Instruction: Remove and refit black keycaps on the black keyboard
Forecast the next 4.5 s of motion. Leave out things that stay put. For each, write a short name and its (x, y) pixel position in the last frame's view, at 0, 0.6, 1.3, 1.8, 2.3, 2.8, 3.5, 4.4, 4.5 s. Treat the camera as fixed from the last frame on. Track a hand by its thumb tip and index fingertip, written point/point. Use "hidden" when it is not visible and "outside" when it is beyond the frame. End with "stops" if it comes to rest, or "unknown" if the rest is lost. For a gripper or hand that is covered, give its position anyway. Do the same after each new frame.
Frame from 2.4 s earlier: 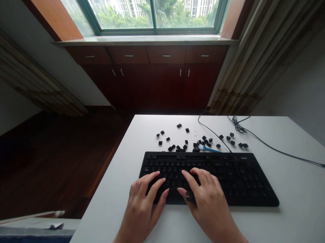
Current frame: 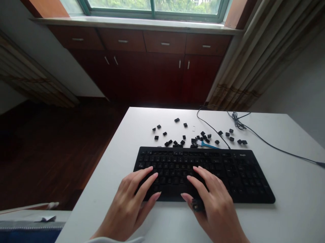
black-handled wire keycap puller: (198, 205) (195, 203) (195, 202) (195, 202) (195, 201) (206, 196) (235, 203) (251, 217) (254, 220)
black keycap: (156, 138) (156, 138) (159, 136) (157, 134) (157, 133) (157, 134) (163, 134) stops
left hand: (151, 192)/(157, 174) (154, 143)/(156, 138) (159, 140)/(161, 137) (155, 140)/(160, 132) (159, 136)/(158, 134) (158, 138)/(158, 135) (163, 137)/(165, 135) (160, 139)/(163, 137) (160, 140)/(163, 137)
right hand: (189, 194)/(189, 180) (187, 192)/(188, 177) (188, 190)/(189, 176) (188, 191)/(188, 176) (188, 190)/(188, 176) (195, 189)/(194, 177) (222, 192)/(227, 190) unknown

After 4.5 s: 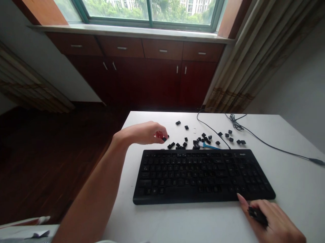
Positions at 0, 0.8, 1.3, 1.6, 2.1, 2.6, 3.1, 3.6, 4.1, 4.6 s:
black-handled wire keycap puller: (258, 216) (261, 222) (263, 220) (276, 209) (242, 147) (225, 133) (209, 130) (214, 133) (213, 153) (236, 150)
left hand: (164, 142)/(166, 140) (161, 145)/(161, 143) (162, 143)/(162, 141) (166, 139)/(166, 135) (204, 169)/(208, 143) (204, 140)/(207, 129) (190, 132)/(194, 132) (194, 140)/(196, 136) (196, 154)/(201, 151) (169, 168)/(179, 165)
right hand: (242, 205)/(253, 210) (243, 205)/(255, 215) (246, 201)/(260, 212) (255, 195)/(268, 212) (257, 125)/(252, 146) (212, 126)/(214, 132) (201, 133)/(208, 137) (199, 134)/(200, 130) (199, 153)/(199, 145) (219, 145)/(218, 141)

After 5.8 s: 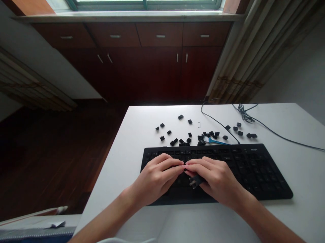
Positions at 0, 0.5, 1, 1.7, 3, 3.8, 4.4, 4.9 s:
black-handled wire keycap puller: (198, 180) (198, 179) (196, 176) (196, 179) (216, 173) (204, 179) (228, 159) (197, 155)
left hand: (178, 173)/(188, 169) (178, 171)/(185, 169) (177, 170)/(183, 166) (173, 165)/(181, 158) (154, 145)/(157, 140) (177, 179)/(181, 162) (168, 176)/(175, 168) (159, 169)/(170, 170)
right hand: (194, 173)/(186, 169) (193, 173)/(189, 170) (193, 171)/(185, 166) (197, 172)/(187, 169) (201, 164)/(211, 173) (195, 170)/(206, 177) (212, 146)/(216, 169) (183, 140)/(184, 157)

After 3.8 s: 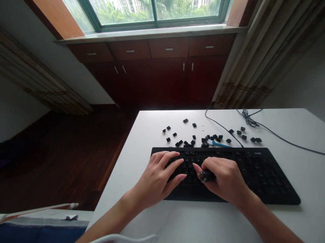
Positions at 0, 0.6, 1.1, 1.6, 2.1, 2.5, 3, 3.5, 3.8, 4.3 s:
black-handled wire keycap puller: (206, 176) (226, 156) (196, 148) (213, 163) (195, 160) (198, 160) (234, 143) (228, 128) (221, 130) (226, 120)
black keycap: hidden hidden hidden hidden hidden hidden hidden hidden (217, 140) (211, 124)
left hand: (181, 175)/(185, 160) (173, 171)/(179, 165) (165, 163)/(174, 166) (166, 160)/(174, 166) (168, 160)/(175, 165) (169, 161)/(176, 165) (174, 161)/(178, 161) (189, 135)/(186, 137) (192, 147)/(188, 150) (201, 138)/(200, 134)
right hand: (198, 168)/(208, 175) (212, 144)/(215, 165) (186, 135)/(186, 151) (191, 151)/(205, 175) (186, 148)/(198, 169) (181, 153)/(195, 171) (212, 142)/(220, 153) (225, 136)/(224, 135) (220, 138)/(221, 138) (213, 127)/(210, 124)

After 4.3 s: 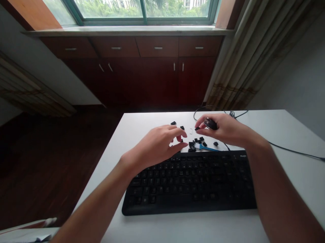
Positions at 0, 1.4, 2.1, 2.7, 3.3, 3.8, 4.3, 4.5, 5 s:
black-handled wire keycap puller: (211, 124) (201, 134) (210, 162) (220, 143) (206, 188) (193, 221) (196, 219) (196, 219) (187, 221)
black keycap: (197, 128) (184, 140) (189, 156) (212, 140) (212, 143) stops
left hand: (185, 145)/(185, 140) (182, 145)/(187, 143) (187, 160)/(187, 158) (184, 154)/(185, 148) (151, 202)/(155, 183) (153, 204)/(156, 185) (152, 201)/(152, 183) (152, 202)/(153, 183) (153, 202)/(155, 184)
right hand: (198, 132)/(196, 128) (187, 145)/(188, 142) (195, 163)/(188, 157) (215, 142)/(212, 139) (200, 179)/(194, 168) (188, 204)/(183, 190) (191, 201)/(186, 192) (191, 201)/(187, 192) (180, 206)/(175, 191)

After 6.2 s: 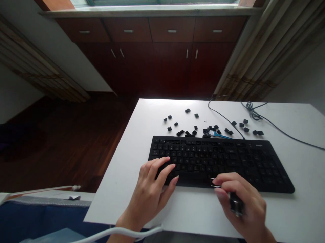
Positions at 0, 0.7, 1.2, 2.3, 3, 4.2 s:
black-handled wire keycap puller: (235, 201) (229, 210) (245, 171) (211, 148) (191, 152) (236, 145)
left hand: (171, 177)/(175, 166) (192, 207)/(200, 196) (172, 178)/(178, 168) (187, 179)/(190, 169) (184, 179)/(184, 153) (189, 176)/(192, 161)
right hand: (219, 190)/(223, 198) (250, 205)/(229, 210) (233, 153)/(238, 177) (198, 138)/(209, 157) (178, 150)/(185, 165) (216, 135)/(221, 155)

